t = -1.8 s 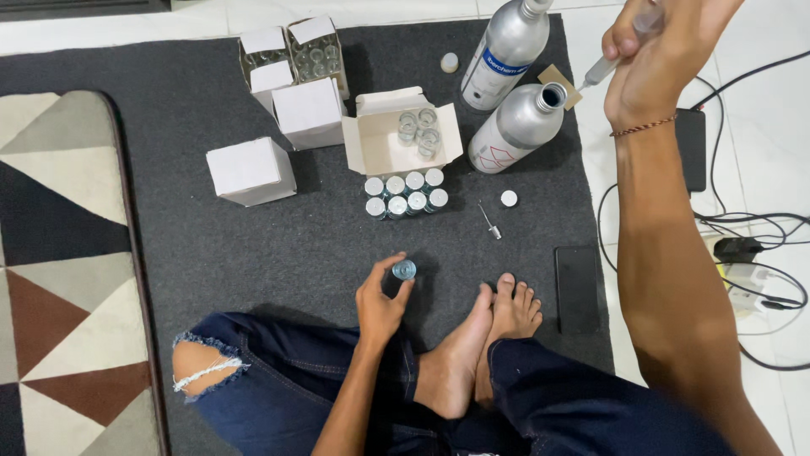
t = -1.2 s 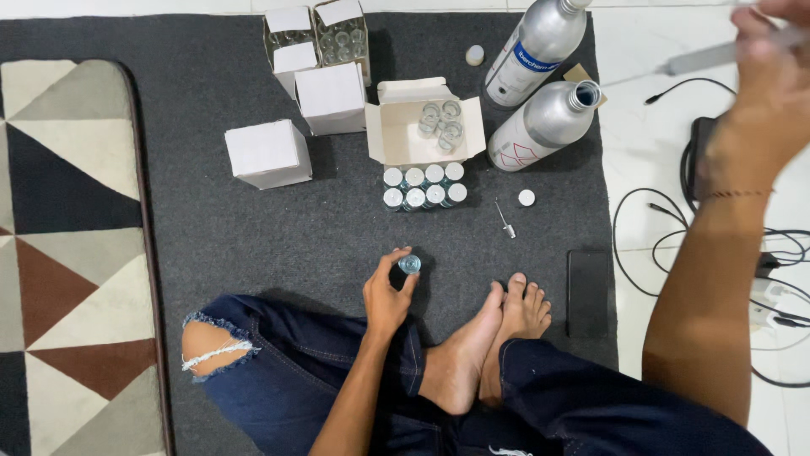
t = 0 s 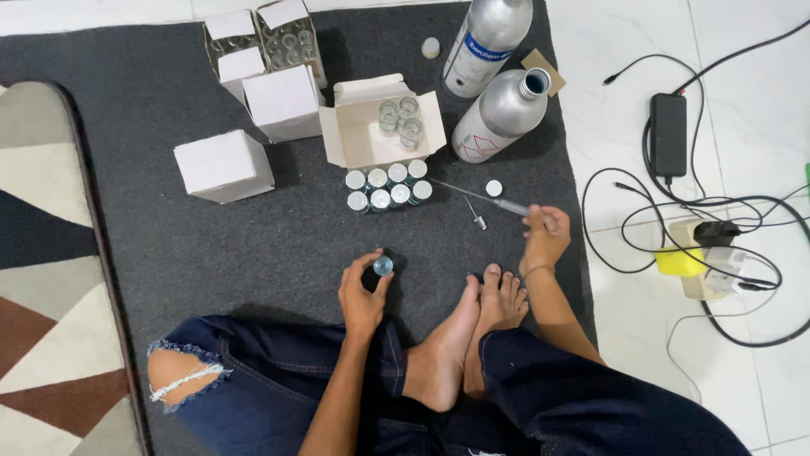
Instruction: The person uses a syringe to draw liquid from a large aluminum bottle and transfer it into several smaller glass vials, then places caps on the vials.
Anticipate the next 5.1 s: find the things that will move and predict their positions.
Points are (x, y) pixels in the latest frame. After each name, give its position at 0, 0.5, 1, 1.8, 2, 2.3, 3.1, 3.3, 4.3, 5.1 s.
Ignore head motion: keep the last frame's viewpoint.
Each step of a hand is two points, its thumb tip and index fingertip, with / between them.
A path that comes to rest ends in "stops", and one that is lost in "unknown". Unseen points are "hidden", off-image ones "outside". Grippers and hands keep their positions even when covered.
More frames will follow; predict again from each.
plastic syringe with long needle: (519, 210) (505, 218) stops
spray pump with dip tube: (480, 220) (480, 220) (476, 222) (416, 271) (406, 266) (374, 271) stops
right hand: (533, 208)/(544, 210) (511, 215)/(529, 216) (475, 229)/(487, 225) (427, 273)/(422, 265) (412, 273)/(407, 260) (391, 272)/(386, 267) (395, 274)/(401, 264) (385, 278)/(395, 262) (378, 283)/(393, 257) (379, 278)/(390, 255)

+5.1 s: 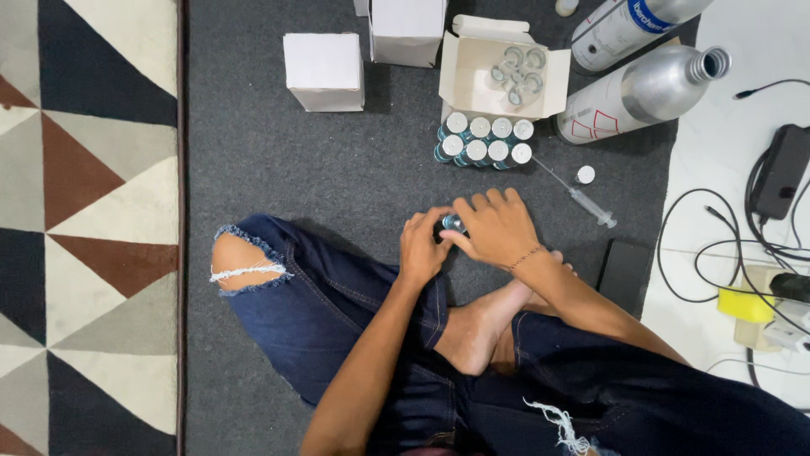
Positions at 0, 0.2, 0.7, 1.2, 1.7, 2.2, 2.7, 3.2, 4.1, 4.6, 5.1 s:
glass vial of blue liquid: (449, 223) (449, 223) (449, 223) (460, 222) (456, 221) (452, 222) (451, 223) (447, 169) stops
silver vial cap: (586, 175) (586, 175) (586, 175) (586, 173) (481, 217) (463, 224) (461, 222) (450, 165) stops
clear glass vial: (505, 66) (505, 66) (505, 66) (505, 66) (505, 66) (505, 66) (505, 66) (505, 66) (505, 66) (504, 66) (513, 159)
left hand: (456, 237)/(453, 213) (459, 237)/(453, 211) (461, 235)/(454, 210) (460, 237)/(456, 212) (463, 236)/(457, 210) (459, 237)/(456, 212) (457, 231)/(452, 208) (448, 183)/(435, 162) (438, 231)/(426, 218) (438, 225)/(426, 215) (523, 195)/(509, 155)
right hand: (448, 231)/(465, 211) (461, 233)/(460, 216) (456, 229)/(464, 212) (577, 183)/(588, 161) (480, 225)/(476, 206) (464, 235)/(458, 220) (463, 239)/(461, 211) (490, 237)/(487, 224) (527, 76)/(511, 60) (507, 82)/(506, 52) (532, 178)/(525, 160)

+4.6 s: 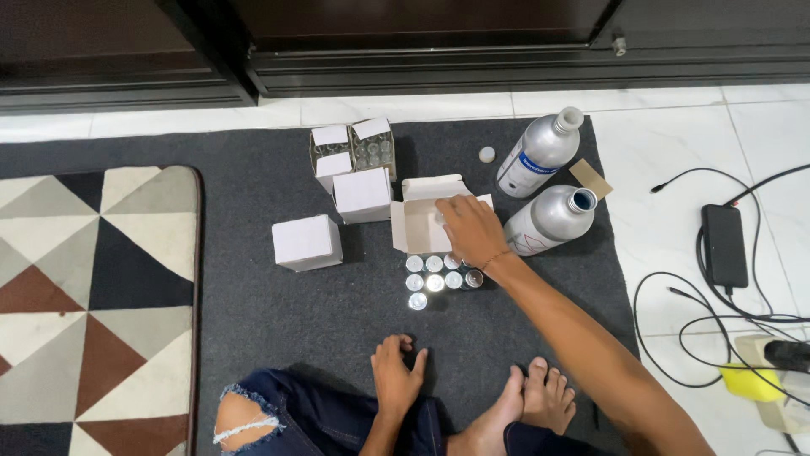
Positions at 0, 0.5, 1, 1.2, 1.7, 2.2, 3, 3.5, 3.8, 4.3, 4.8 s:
clear glass vial: (443, 217) (458, 295) (445, 355) (444, 357) (439, 361) (431, 357) (433, 363) (435, 363) stops
silver vial cap: hidden (475, 308) (460, 346) (461, 350) (467, 353) (522, 304) stops
spray pump with curved dip tube: hidden hidden hidden hidden hidden (441, 351) (444, 358) (449, 358) (451, 357) (493, 341) (525, 337)
left hand: (423, 352)/(410, 345) (470, 328)/(452, 294) (461, 361)/(452, 337) (458, 365)/(451, 342) (454, 371)/(447, 348) (450, 363)/(438, 342) stops
right hand: (450, 226)/(441, 207) (482, 306)/(474, 291) (450, 363)/(444, 330) (448, 367)/(447, 343) (453, 371)/(453, 346) (515, 312)/(515, 292) (440, 363)/(460, 361) (449, 371)/(447, 346) (461, 362)/(451, 358) (501, 343)/(495, 334) (524, 340)/(529, 334)

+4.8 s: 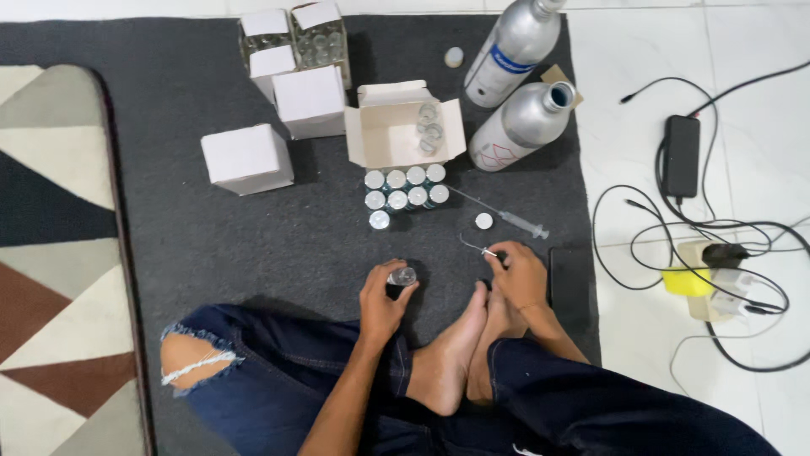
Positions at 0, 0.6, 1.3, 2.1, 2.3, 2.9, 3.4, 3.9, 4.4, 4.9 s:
plastic syringe with long needle: (521, 224) (520, 222) (726, 173) (630, 36) (607, 60) (593, 66) (601, 62) (594, 62) (593, 68) (595, 68)
right hand: (488, 257)/(493, 251) (528, 232)/(533, 215) (755, 195)/(751, 175) (626, 31)/(635, 13) (618, 47)/(613, 27) (612, 39)/(586, 42) (617, 34)/(592, 38) (602, 40)/(581, 38) (601, 38)/(589, 34) (610, 37)/(599, 28)

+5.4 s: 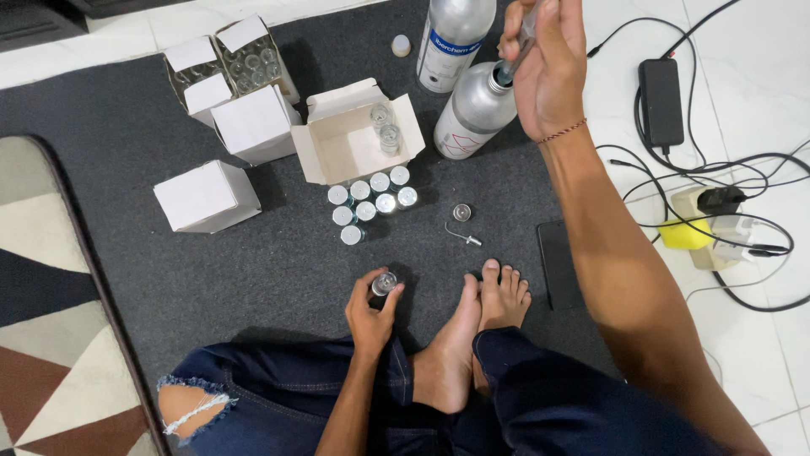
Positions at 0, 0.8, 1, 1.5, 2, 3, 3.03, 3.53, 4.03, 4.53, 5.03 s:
plastic syringe with long needle: (521, 44) (523, 39) (524, 38) (528, 38) (538, 32) outside outside outside (717, 12) (412, 207) (405, 209)
left hand: (400, 287)/(384, 271) (401, 286)/(384, 271) (400, 286)/(385, 271) (401, 286)/(385, 272) (400, 285)/(383, 271) (391, 282)/(374, 269) (391, 283)/(375, 269) (388, 282)/(372, 264) stops
right hand: outside/(529, 7) outside/(519, 16) outside/(519, 18) outside/(520, 18) (534, 3)/outside outside outside outside (753, 0)/outside (407, 202)/(441, 133) (397, 205)/(427, 142)

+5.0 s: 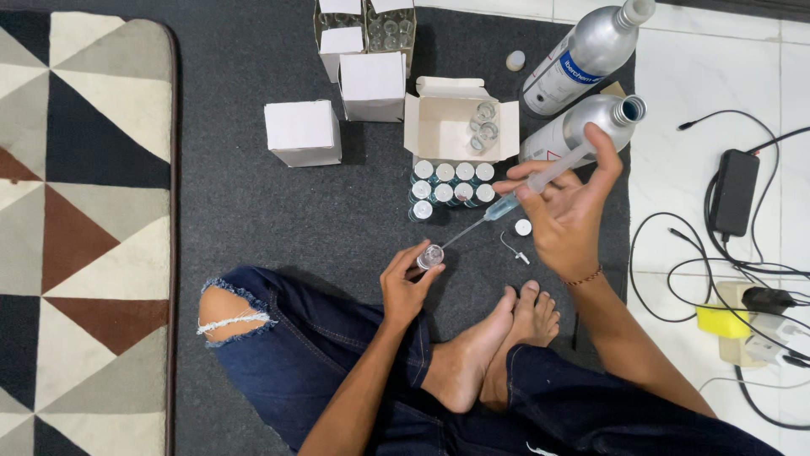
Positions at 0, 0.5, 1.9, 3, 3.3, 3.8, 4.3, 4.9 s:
plastic syringe with long needle: (529, 189) (514, 199) (525, 214) (522, 217) (521, 218) (516, 222) (513, 224) (505, 227)
right hand: (521, 184)/(579, 134) (593, 167)/(520, 201) (586, 174)/(541, 224) (569, 177)/(539, 225) (565, 179)/(538, 224) (553, 181)/(527, 224) (535, 189)/(510, 221) (518, 198)/(512, 193)

